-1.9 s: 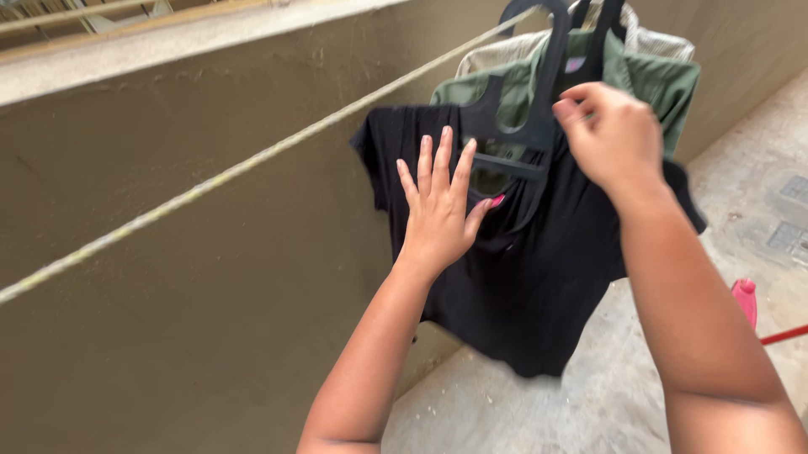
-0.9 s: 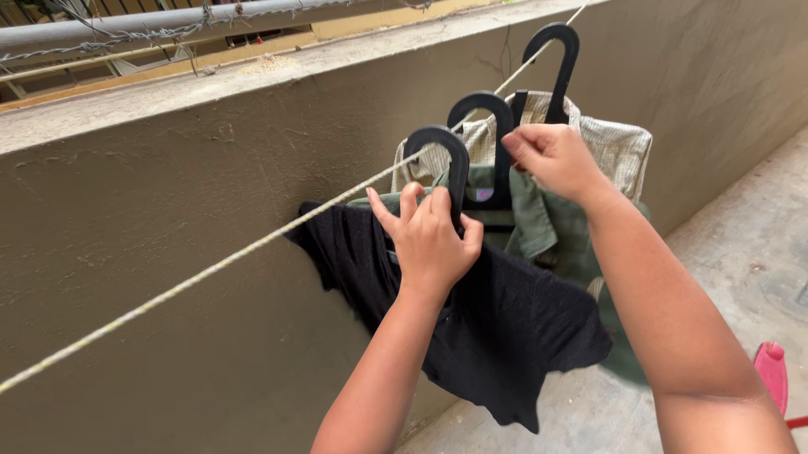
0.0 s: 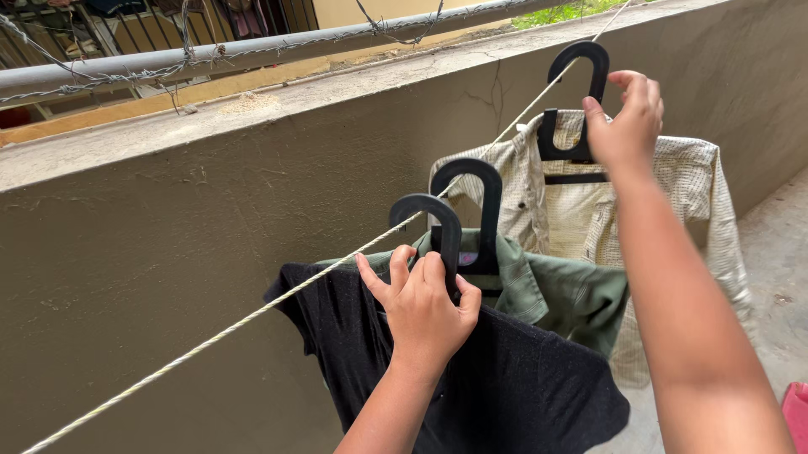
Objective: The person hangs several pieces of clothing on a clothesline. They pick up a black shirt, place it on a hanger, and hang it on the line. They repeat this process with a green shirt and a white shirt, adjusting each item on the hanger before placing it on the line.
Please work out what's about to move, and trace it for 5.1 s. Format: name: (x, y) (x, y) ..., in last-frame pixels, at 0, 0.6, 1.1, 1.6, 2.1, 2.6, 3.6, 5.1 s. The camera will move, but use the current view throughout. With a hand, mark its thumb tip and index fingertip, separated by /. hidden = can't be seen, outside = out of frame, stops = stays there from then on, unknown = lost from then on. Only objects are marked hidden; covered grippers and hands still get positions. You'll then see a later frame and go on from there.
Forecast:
black T-shirt on a hanger: (480, 385) (472, 380) (471, 383) (455, 368) (499, 365) (468, 406) hidden hidden
green collared shirt on a hanger: (530, 290) (522, 301) (538, 263) (555, 249) (555, 249) (555, 249) hidden hidden
cream checked shirt on a hanger: (587, 208) (593, 190) (593, 190) (593, 190) (593, 190) (593, 190) hidden hidden
left hand: (457, 278)/(442, 275) (453, 273)/(436, 270) (457, 278)/(440, 276) (472, 268)/(435, 248) (447, 335)/(425, 291) outside/(330, 428) unknown
right hand: (592, 103)/(615, 85) (476, 222)/(465, 210) (550, 149)/(545, 145) (436, 243)/(441, 229) (476, 200)/(493, 187) (344, 438)/(342, 402) unknown

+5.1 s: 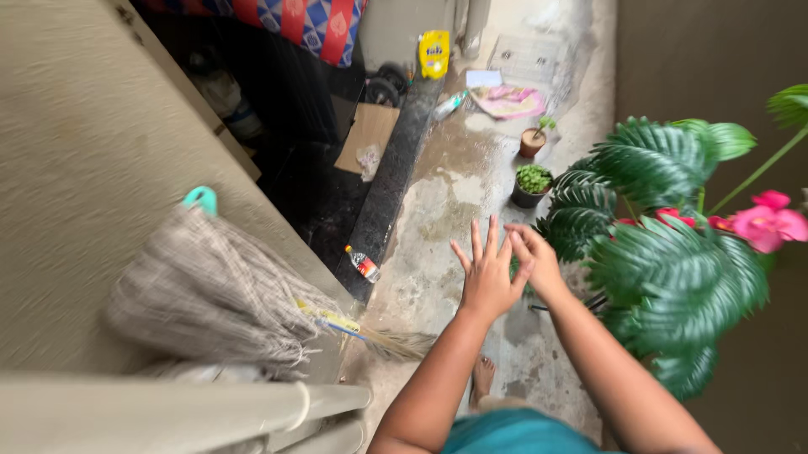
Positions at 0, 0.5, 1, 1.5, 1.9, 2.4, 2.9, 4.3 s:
left hand: (530, 268)/(509, 233) (520, 134)/(501, 115) (480, 34)/(460, 24) outside outside outside outside outside
right hand: (510, 240)/(506, 231) (503, 123)/(496, 125) (466, 31)/(459, 33) outside outside outside outside outside

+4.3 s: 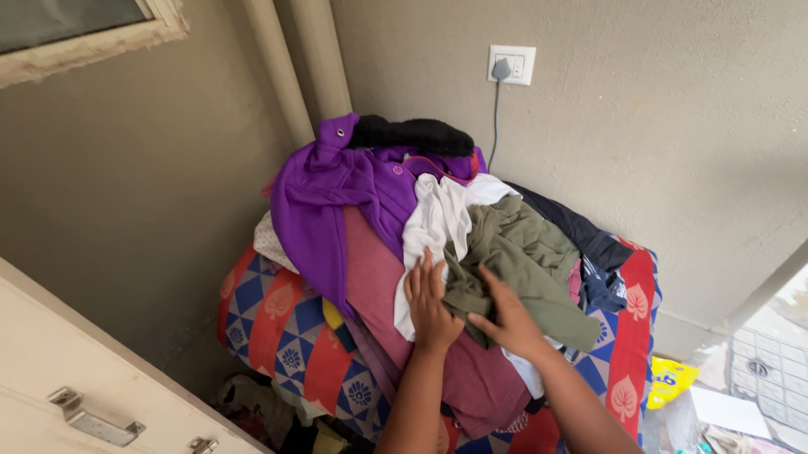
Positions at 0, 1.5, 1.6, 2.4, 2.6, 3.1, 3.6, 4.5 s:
olive green garment: (518, 267) (628, 312) (643, 326) (668, 353) (647, 373) (733, 430) (713, 437) outside
white printed T-shirt: (432, 240) (503, 271) (506, 266) (482, 206) stops
left hand: (464, 289)/(441, 258) (501, 282)/(492, 270) (498, 271)/(489, 261) (672, 440)/(712, 372) (683, 416)/(666, 409) (757, 381)/(789, 409) (720, 369)/(737, 395) outside
right hand: (478, 317)/(489, 274) (680, 343)/(679, 329) (701, 351)/(699, 337) (784, 377)/(772, 355) outside/(787, 395) outside outside/(731, 447) outside

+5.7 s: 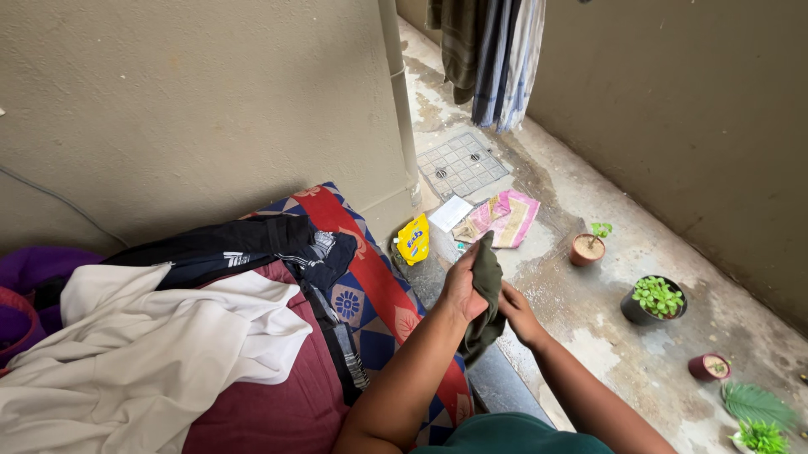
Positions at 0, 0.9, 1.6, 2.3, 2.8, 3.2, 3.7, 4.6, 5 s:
olive green garment: (486, 296) (526, 301) (511, 297) (496, 290) (490, 290) (526, 311) (507, 300) (493, 279) (473, 300)
left hand: (478, 245)/(488, 237) (516, 304)/(519, 288) (492, 257)/(499, 275) (423, 227)/(440, 229) (460, 231)/(473, 235) (492, 261)/(483, 258) (519, 284)/(511, 290) (432, 233)/(451, 232) (463, 241)/(476, 239)
right hand: (493, 297)/(487, 279) (559, 236)/(541, 240) (565, 252)/(586, 236) (597, 285)/(603, 286) (495, 303)/(489, 297) (548, 265)/(530, 262) (550, 266)/(539, 255) (551, 262)/(559, 246) (467, 320)/(459, 306)

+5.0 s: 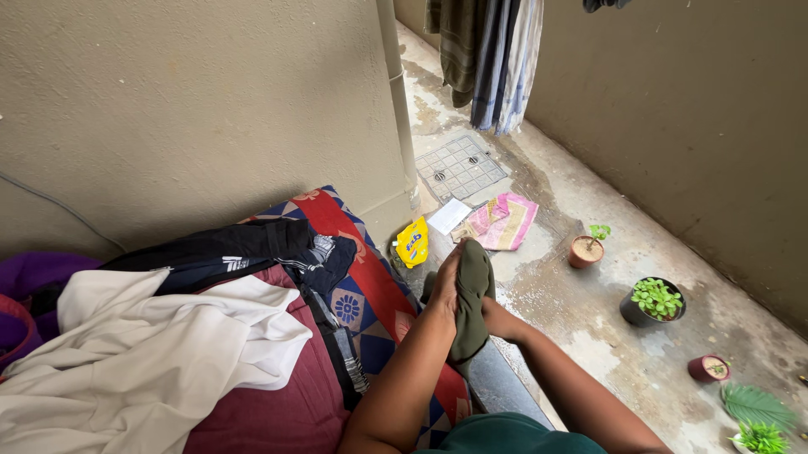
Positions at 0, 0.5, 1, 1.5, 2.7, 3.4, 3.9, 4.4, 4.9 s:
olive green garment: (470, 303) (472, 294) (522, 297) (510, 292) (498, 312) (473, 301) (485, 291) (491, 300) (481, 279)
left hand: (459, 244)/(472, 242) (440, 237)/(445, 242) (516, 284)/(511, 265) (476, 261)/(475, 263) (514, 300)/(507, 291) (454, 254)/(474, 264) (480, 261)/(474, 267) (467, 247)/(482, 246) (498, 302)/(490, 267)
right hand: (464, 323)/(456, 309) (509, 280)/(505, 273) (554, 253)/(546, 248) (576, 255)/(574, 252) (501, 289)/(499, 261) (513, 275)/(500, 276) (529, 258)/(527, 239) (499, 279)/(511, 234) (529, 239)/(524, 225)

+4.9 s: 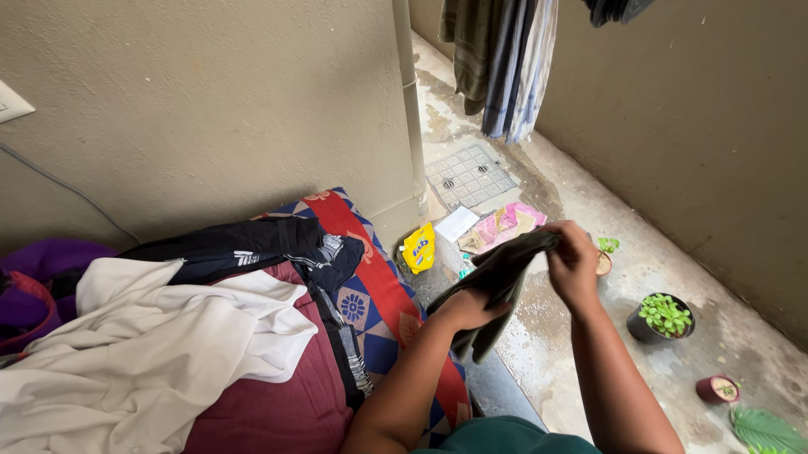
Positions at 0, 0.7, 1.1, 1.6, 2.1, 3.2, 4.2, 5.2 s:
olive green garment: (495, 284) (486, 324) (497, 307) (483, 291) (515, 292) (549, 279) (564, 256) (562, 226)
bunch of black plastic hangers: (616, 10) (616, 10) (616, 10) (616, 10) (616, 10) (616, 10) (616, 10) outside
left hand: (510, 307)/(504, 273) (474, 252)/(478, 240) (521, 302)/(536, 281) (461, 241)/(462, 236) (486, 264)/(489, 256) (433, 243)/(432, 234) (582, 147)/(561, 151) (589, 26)/(560, 25)
right hand: (545, 245)/(540, 231) (503, 285)/(498, 280) (483, 300)/(472, 299) (542, 262)/(538, 259) (577, 263)/(594, 247) (691, 246)/(702, 242) outside outside

